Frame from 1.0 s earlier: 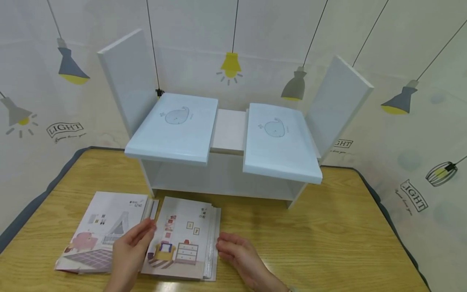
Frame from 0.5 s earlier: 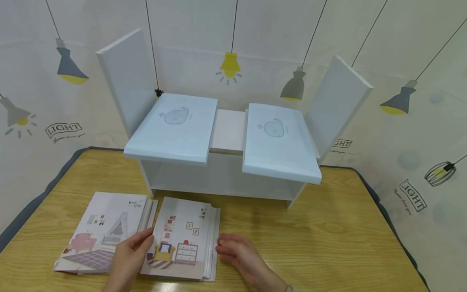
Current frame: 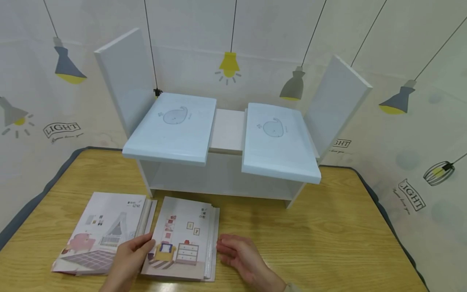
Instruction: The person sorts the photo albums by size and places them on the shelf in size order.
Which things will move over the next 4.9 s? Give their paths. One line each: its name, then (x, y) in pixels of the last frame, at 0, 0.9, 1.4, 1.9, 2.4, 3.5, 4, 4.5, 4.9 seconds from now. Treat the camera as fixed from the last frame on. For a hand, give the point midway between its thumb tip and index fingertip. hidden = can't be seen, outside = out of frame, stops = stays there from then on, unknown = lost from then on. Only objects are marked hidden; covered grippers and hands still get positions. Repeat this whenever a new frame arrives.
stack of albums with yellow armchair cover: (181, 238) (187, 240) (191, 241) (193, 237) (194, 234) (192, 217) (189, 207) (187, 202) (186, 200)
left hand: (159, 232) (164, 234) (168, 237) (169, 236) (168, 233) (165, 215) (162, 208) (161, 202) (161, 202)
right hand: (222, 234) (218, 242) (221, 243) (224, 241) (225, 238) (223, 220) (221, 212) (218, 209) (217, 208)

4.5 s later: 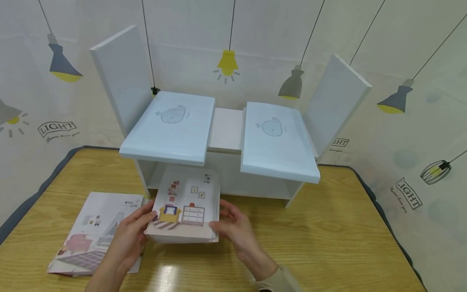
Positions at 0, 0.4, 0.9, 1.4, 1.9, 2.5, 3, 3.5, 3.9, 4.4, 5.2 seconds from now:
stack of albums with yellow armchair cover: (185, 202) (185, 200) (184, 198) (184, 195) (184, 191) (185, 185) (185, 182) (186, 178) (186, 176) stops
left hand: (159, 201) (159, 201) (158, 199) (159, 194) (160, 195) (164, 197) (165, 192) (165, 188) (165, 186) (167, 183) (163, 184)
right hand: (216, 209) (215, 208) (213, 207) (213, 205) (210, 204) (211, 202) (211, 202) (211, 200) (211, 198) (212, 195) (206, 201)

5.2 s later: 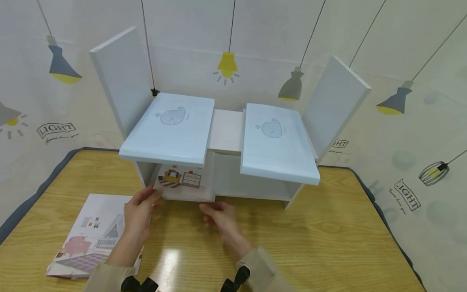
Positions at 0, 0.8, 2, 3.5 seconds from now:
left hand: (162, 186) (147, 200) (80, 222) unknown
right hand: (206, 202) (182, 223) (151, 247) (143, 248)

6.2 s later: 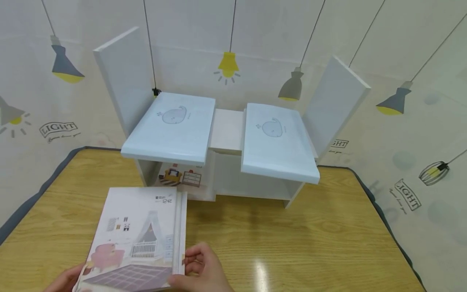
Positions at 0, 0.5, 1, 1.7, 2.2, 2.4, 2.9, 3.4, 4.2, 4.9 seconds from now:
stack of albums with pink armchair cover: (138, 240) (160, 233) (186, 224) (219, 211) (237, 204) (243, 201) (251, 196) (254, 193) (255, 188) hidden
right hand: (181, 259) (200, 255) (221, 250) (248, 238) (264, 232) (269, 229) (277, 222) (279, 216) (279, 211) unknown

